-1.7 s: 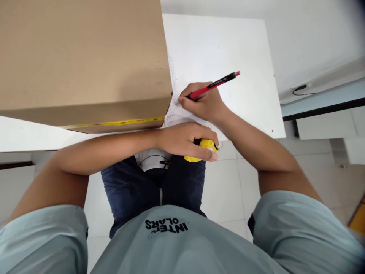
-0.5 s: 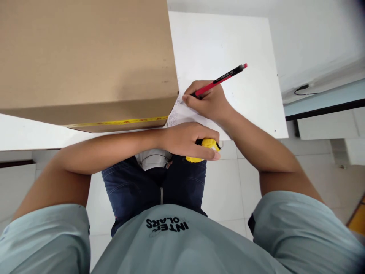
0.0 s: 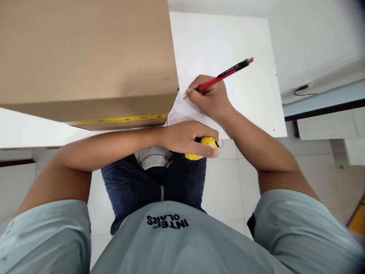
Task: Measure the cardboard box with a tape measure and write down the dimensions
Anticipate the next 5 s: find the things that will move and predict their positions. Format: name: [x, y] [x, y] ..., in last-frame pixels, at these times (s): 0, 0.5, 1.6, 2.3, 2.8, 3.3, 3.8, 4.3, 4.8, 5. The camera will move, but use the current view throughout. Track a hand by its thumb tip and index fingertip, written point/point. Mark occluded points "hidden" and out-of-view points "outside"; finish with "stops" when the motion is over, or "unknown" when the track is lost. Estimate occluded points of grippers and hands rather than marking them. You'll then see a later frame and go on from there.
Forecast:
yellow tape measure: [203, 148] [137, 237] [244, 145] [215, 52] [216, 51] [218, 57] [222, 66] [248, 141] [186, 170] [186, 159]
red and black pen: [220, 78] [205, 84] hidden hidden hidden hidden hidden hidden hidden hidden
left hand: [220, 156]/[210, 152] [145, 249]/[156, 214] [7, 204]/[16, 189] outside outside outside/[1, 80] outside/[10, 98] [31, 181]/[42, 153] [154, 193]/[147, 180] [198, 205]/[186, 124]
right hand: [186, 88]/[190, 93] [220, 67]/[215, 62] [212, 183]/[243, 109] [191, 83]/[232, 15] [186, 82]/[224, 17] [189, 85]/[226, 25] [191, 97]/[228, 37] [215, 182]/[275, 107] [181, 197]/[193, 153] [179, 171]/[184, 150]

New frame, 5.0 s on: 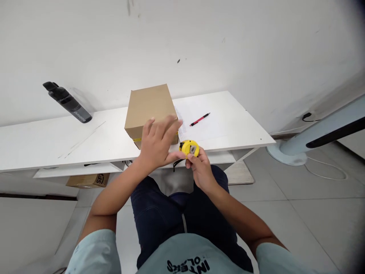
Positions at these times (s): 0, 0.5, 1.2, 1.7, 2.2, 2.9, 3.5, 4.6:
brown cardboard box: [150, 112] [144, 117] [143, 133] [152, 129] stops
yellow tape measure: [190, 149] [193, 152] [197, 145] [196, 161] [205, 140] [209, 121] [210, 122] [185, 159]
left hand: [189, 151]/[180, 124] [157, 129]/[156, 123] [104, 148]/[111, 140] [182, 185]/[185, 176] [126, 152]/[126, 147] [107, 146]/[108, 139] [107, 147]/[107, 140] [175, 171]/[176, 169]
right hand: [186, 154]/[189, 147] [193, 156]/[195, 152] [195, 150]/[199, 141] [195, 169]/[200, 150] [200, 150]/[209, 133] [204, 130]/[213, 110] [204, 131]/[212, 112] [182, 166]/[187, 151]

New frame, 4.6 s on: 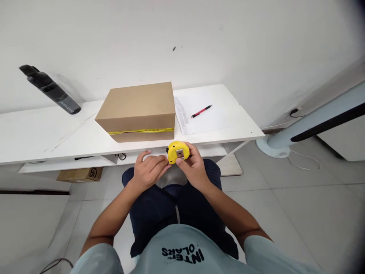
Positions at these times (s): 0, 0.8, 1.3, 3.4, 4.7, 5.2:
brown cardboard box: [139, 111] [140, 114] [135, 125] [134, 118] stops
yellow tape measure: [179, 151] [175, 149] [181, 152] [145, 134] [145, 154] [151, 136]
left hand: [169, 163]/[170, 162] [114, 144]/[107, 134] [87, 131]/[81, 120] [154, 89]/[156, 95] [168, 91]/[161, 96] [163, 80]/[153, 92]
right hand: [175, 159]/[181, 143] [177, 153]/[177, 131] [184, 158]/[181, 122] [142, 147]/[129, 143] [140, 160]/[133, 163] [143, 139]/[141, 139]

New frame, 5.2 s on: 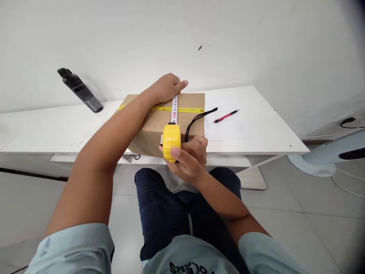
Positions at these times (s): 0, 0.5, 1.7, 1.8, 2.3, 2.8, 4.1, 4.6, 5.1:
yellow tape measure: [172, 142] [190, 138] [245, 157] [267, 161] [261, 141] [259, 141] [261, 151] stops
red and black pen: [226, 116] [226, 116] [226, 116] [226, 116] [226, 116] [222, 89] [229, 112] stops
left hand: [187, 82]/[175, 94] [175, 21]/[159, 60] [265, 161]/[251, 154] [277, 163]/[264, 151] [265, 144]/[270, 136] [265, 146]/[267, 139] [263, 157]/[270, 149] stops
right hand: [165, 147]/[167, 150] [175, 136]/[201, 124] [238, 183]/[280, 181] [245, 184]/[283, 184] [317, 127]/[329, 116] [230, 102]/[230, 102] [212, 123]/[211, 127] [212, 124]/[213, 128] [213, 124]/[215, 129]

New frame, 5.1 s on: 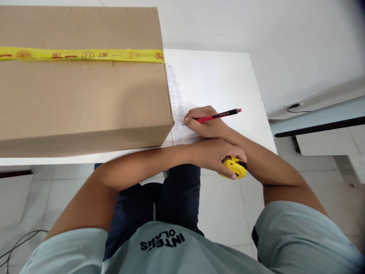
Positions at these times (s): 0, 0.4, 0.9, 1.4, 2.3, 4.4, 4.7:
yellow tape measure: [234, 167] [233, 168] [234, 167] [233, 168] [235, 166] hidden [163, 222]
red and black pen: [212, 117] [211, 118] [214, 117] [215, 118] [218, 114] [206, 112] [206, 112]

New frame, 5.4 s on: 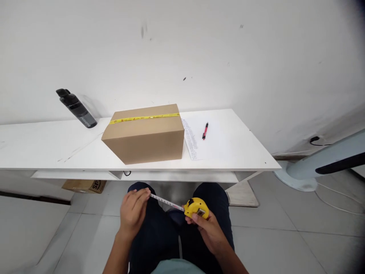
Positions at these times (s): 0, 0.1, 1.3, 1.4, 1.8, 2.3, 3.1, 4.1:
brown cardboard box: [146, 134] [146, 134] [146, 134] [146, 134] [146, 134] [146, 134] [150, 125] [147, 122]
yellow tape measure: [197, 209] [198, 207] [196, 118] [195, 118] [196, 118] [194, 116] [192, 110] [212, 130]
left hand: [144, 198]/[150, 194] [136, 195]/[142, 190] [90, 149]/[103, 138] [90, 148]/[103, 138] [98, 144]/[103, 139] [103, 143]/[103, 138] [111, 125]/[112, 123] [185, 134]/[174, 118]
right hand: [191, 213]/[189, 207] [192, 210]/[190, 205] [189, 123]/[196, 108] [190, 124]/[197, 109] [190, 125]/[197, 109] [189, 121]/[194, 107] [183, 116]/[194, 106] [207, 133]/[216, 127]

